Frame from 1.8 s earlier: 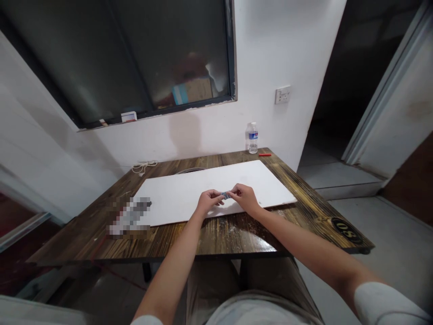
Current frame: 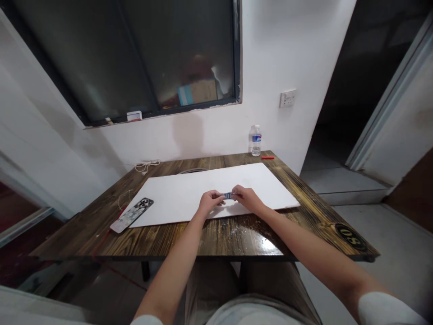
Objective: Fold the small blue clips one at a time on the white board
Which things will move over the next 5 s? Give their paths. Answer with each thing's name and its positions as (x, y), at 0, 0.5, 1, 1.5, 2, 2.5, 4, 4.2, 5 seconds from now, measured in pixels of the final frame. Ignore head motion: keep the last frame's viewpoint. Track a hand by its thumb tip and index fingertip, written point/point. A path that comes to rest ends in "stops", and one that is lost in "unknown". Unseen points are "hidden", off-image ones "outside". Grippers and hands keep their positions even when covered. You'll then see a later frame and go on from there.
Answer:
stack of small blue patterned pieces: (227, 196) (221, 191) (219, 189) (219, 189) (220, 190) (220, 191) (229, 199) (229, 199) (219, 190)
left hand: (227, 197)/(222, 197) (221, 191)/(217, 192) (218, 189)/(214, 191) (218, 190)/(214, 191) (219, 190)/(214, 191) (219, 190)/(215, 191) (230, 200)/(226, 200) (229, 199)/(225, 199) (218, 190)/(214, 191)
right hand: (232, 196)/(231, 195) (244, 184)/(243, 180) (245, 190)/(242, 189) (239, 196)/(237, 191) (239, 196)/(235, 194) (238, 195)/(238, 196) (231, 198)/(231, 200) (230, 199)/(229, 200) (246, 189)/(246, 185)

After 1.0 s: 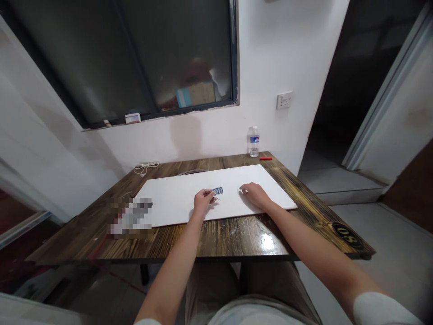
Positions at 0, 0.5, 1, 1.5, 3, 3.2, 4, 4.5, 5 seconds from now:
stack of small blue patterned pieces: (218, 190) (218, 190) (218, 191) (218, 192) (228, 200) (228, 200) (218, 191) stops
left hand: (217, 190)/(213, 192) (217, 191)/(213, 192) (218, 191)/(213, 192) (218, 191)/(214, 192) (229, 200)/(225, 200) (228, 200)/(224, 200) (217, 191)/(213, 192) stops
right hand: (244, 191)/(240, 190) (238, 197)/(235, 191) (238, 197)/(234, 195) (236, 196)/(237, 197) (230, 199)/(229, 200) (229, 199)/(228, 201) (245, 189)/(244, 186) (244, 198)/(244, 196) (244, 198)/(244, 197)

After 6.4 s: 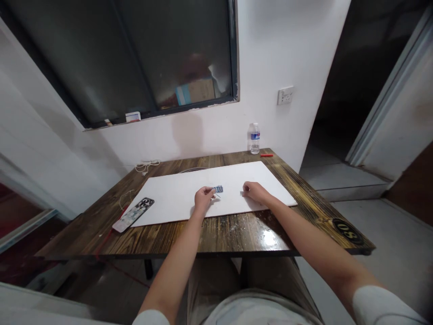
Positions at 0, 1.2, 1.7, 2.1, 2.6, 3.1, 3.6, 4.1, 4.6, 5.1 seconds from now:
stack of small blue patterned pieces: (218, 190) (219, 190) (227, 194) (225, 195) (221, 188) (212, 184) (212, 185) (213, 186) (213, 186) (217, 188)
left hand: (217, 189)/(213, 190) (217, 190)/(214, 191) (227, 196)/(223, 196) (228, 197)/(224, 197) (220, 189)/(216, 191) (210, 185)/(207, 187) (210, 185)/(207, 188) (210, 186)/(208, 188) (210, 186)/(208, 188) (216, 188)/(213, 190)
right hand: (243, 194)/(245, 192) (233, 193)/(236, 193) (230, 189)/(233, 192) (227, 193)/(231, 193) (229, 190)/(229, 180) (223, 214)/(218, 199) (224, 217)/(220, 211) (225, 219)/(221, 209) (227, 215)/(224, 212) (228, 194)/(228, 198)

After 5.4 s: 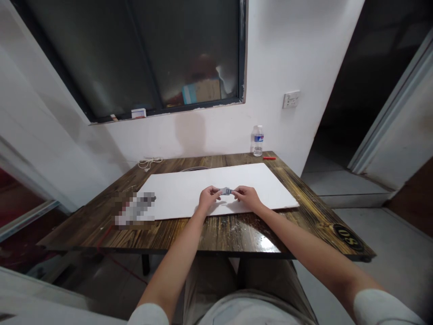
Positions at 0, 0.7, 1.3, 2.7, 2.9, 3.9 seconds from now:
stack of small blue patterned pieces: (225, 190) (229, 193) (226, 191) (223, 190) (216, 186) (226, 195)
left hand: (224, 191)/(219, 192) (229, 195)/(224, 195) (226, 192)/(221, 192) (222, 189)/(218, 190) (216, 185)/(212, 187) (227, 194)/(222, 194)
right hand: (231, 191)/(234, 196) (230, 194)/(236, 199) (231, 191)/(235, 192) (230, 197)/(225, 188) (229, 211)/(228, 199) (231, 196)/(234, 200)

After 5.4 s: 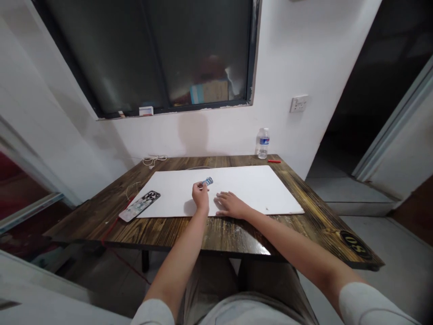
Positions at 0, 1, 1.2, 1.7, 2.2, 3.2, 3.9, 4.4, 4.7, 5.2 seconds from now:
stack of small blue patterned pieces: (208, 181) (212, 183) (217, 184) (230, 190) (231, 191) (221, 185) (229, 190) (206, 180) stops
small blue patterned piece: hidden (222, 206) (225, 197) (231, 191) hidden hidden hidden hidden hidden hidden
left hand: (204, 183)/(203, 183) (209, 183)/(207, 184) (215, 184)/(212, 185) (229, 190)/(224, 190) (231, 193)/(225, 192) (221, 186)/(216, 187) (230, 191)/(224, 191) (204, 181)/(201, 184) stops
right hand: (217, 216)/(214, 199) (224, 202)/(224, 200) (228, 194)/(228, 193) (236, 186)/(235, 187) (233, 188)/(236, 191) (223, 206)/(223, 209) (233, 188)/(233, 192) (219, 205)/(219, 192) (213, 194)/(214, 183) (221, 221)/(219, 209)

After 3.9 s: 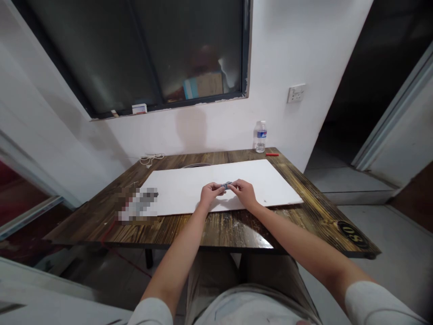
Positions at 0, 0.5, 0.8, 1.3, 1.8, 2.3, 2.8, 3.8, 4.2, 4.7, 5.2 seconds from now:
stack of small blue patterned pieces: (226, 186) (203, 177) (204, 178) (205, 178) (208, 178) (227, 188) (231, 191) (229, 195) (230, 195) (230, 193) (231, 191)
left hand: (226, 187)/(221, 187) (201, 178)/(198, 182) (202, 179)/(199, 182) (203, 178)/(201, 182) (206, 179)/(203, 182) (227, 189)/(222, 189) (231, 194)/(228, 189) (224, 198)/(229, 196) (227, 199)/(229, 198) (229, 196)/(227, 197) (231, 198)/(227, 198)
right hand: (229, 184)/(230, 188) (217, 201)/(217, 189) (210, 191)/(211, 180) (219, 217)/(217, 205) (224, 213)/(225, 215) (232, 188)/(230, 190) (232, 188)/(239, 189) (235, 195)/(233, 196) (234, 195)/(236, 198) (233, 194)/(233, 192) (231, 191)/(232, 190)

